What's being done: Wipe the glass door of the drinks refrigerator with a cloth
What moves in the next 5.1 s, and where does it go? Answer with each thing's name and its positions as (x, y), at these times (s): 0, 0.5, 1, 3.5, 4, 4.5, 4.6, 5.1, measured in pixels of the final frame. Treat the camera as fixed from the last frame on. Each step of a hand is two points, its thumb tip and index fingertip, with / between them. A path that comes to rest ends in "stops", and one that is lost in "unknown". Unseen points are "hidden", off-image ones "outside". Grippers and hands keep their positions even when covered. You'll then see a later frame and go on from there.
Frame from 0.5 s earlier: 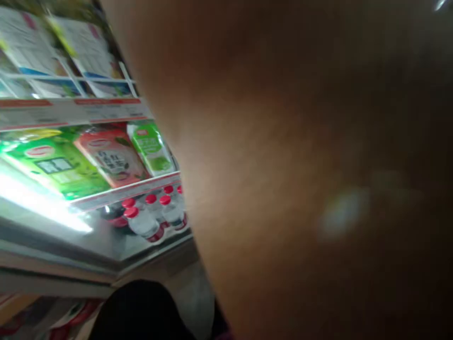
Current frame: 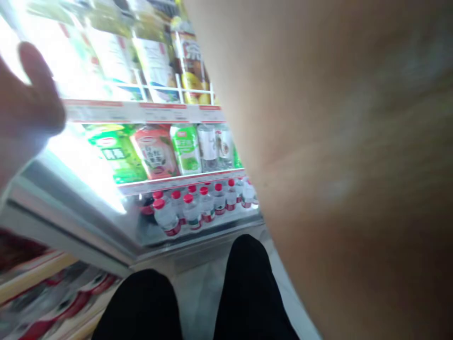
crumpled beige cloth: hidden outside outside hidden hidden (134, 101) (140, 116) (83, 53)

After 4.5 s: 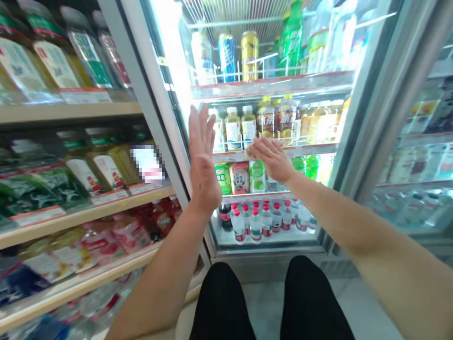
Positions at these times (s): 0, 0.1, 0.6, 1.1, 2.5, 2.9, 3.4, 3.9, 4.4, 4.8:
crumpled beige cloth: (252, 152) (253, 158) (243, 139) (243, 118) (300, 146) (338, 138) (327, 141) (288, 154) (250, 169) (240, 167)
left hand: (213, 159)/(207, 132) (227, 161)/(216, 137) (231, 165)/(221, 149) stops
right hand: (264, 156)/(249, 146) (266, 158)/(248, 153) (256, 146)/(240, 135) (255, 137)/(239, 122) (309, 153)/(304, 139) (334, 148)/(344, 132) (327, 156)/(331, 140) (295, 169)/(290, 156) (264, 179)/(250, 170) (253, 178)/(239, 171)

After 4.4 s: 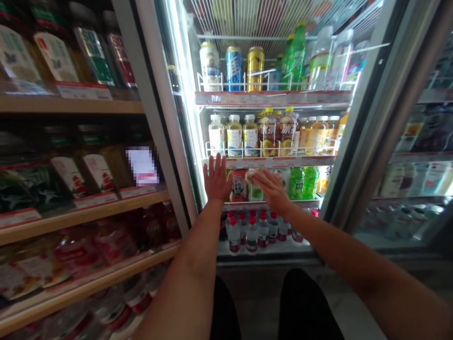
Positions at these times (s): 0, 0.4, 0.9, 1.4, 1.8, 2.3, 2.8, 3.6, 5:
crumpled beige cloth: (251, 177) (241, 175) (235, 197) (250, 194) (272, 193) (311, 167) (334, 172) (294, 193) (232, 206)
right hand: (264, 188)/(252, 178) (254, 187)/(241, 179) (250, 202)/(235, 198) (265, 199)/(251, 195) (285, 198)/(270, 193) (313, 182)/(314, 168) (330, 184)/(339, 172) (305, 209)/(297, 197) (248, 210)/(232, 205)

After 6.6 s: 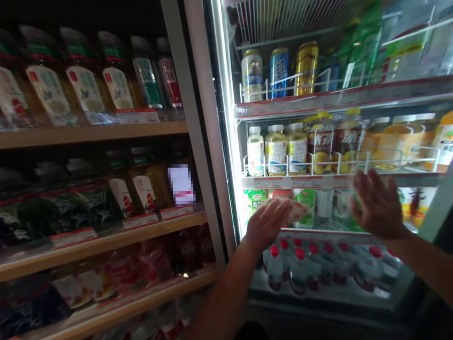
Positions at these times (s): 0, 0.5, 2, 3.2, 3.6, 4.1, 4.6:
crumpled beige cloth: (295, 211) (287, 184) (346, 133) (367, 129) (350, 167) (362, 165) (316, 149)
left hand: (280, 215)/(290, 204) (275, 191)/(292, 181) (333, 149)/(356, 131) (354, 144)/(376, 127) (333, 171)/(358, 161) (344, 177)/(375, 166) (304, 169)/(327, 153)
right hand: (346, 197)/(351, 180) (348, 195)/(353, 177) (348, 194)/(352, 174) (353, 192)/(345, 175) (418, 143)/(422, 115) (416, 149)/(418, 120) (415, 151)/(421, 119)

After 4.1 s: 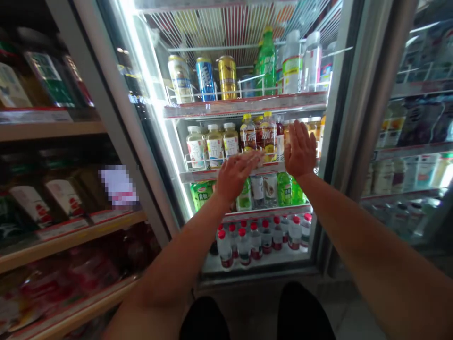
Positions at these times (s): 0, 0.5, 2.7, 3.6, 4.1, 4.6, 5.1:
crumpled beige cloth: (256, 158) (223, 147) (207, 198) (246, 192) (260, 176) (279, 183) (267, 187)
left hand: (247, 167)/(261, 158) (218, 164)/(229, 150) (199, 204)/(204, 191) (236, 200)/(248, 189) (251, 188)/(263, 175) (273, 189)/(284, 179) (268, 195)/(272, 188)
right hand: (289, 145)/(289, 125) (289, 146)/(289, 124) (289, 145)/(289, 123) (290, 145)/(288, 126) (290, 145)/(288, 126) (290, 146)/(288, 125) (272, 202)/(268, 185)

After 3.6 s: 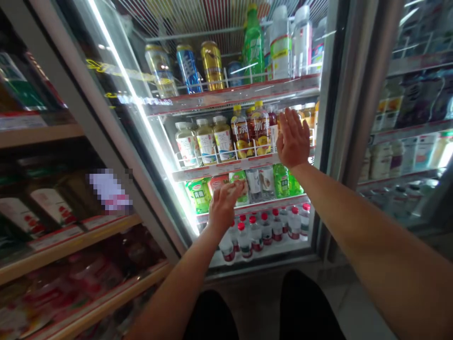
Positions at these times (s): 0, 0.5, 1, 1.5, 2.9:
crumpled beige cloth: (240, 187) (253, 170) (273, 175) (261, 180) (245, 200)
left hand: (231, 196)/(242, 184) (245, 182)/(256, 168) (267, 181)/(278, 170) (262, 188)/(266, 180) (193, 201)/(189, 187)
right hand: (281, 135)/(279, 114) (282, 134)/(279, 114) (282, 135)/(279, 113) (267, 195)/(261, 179) (254, 207)/(243, 198)

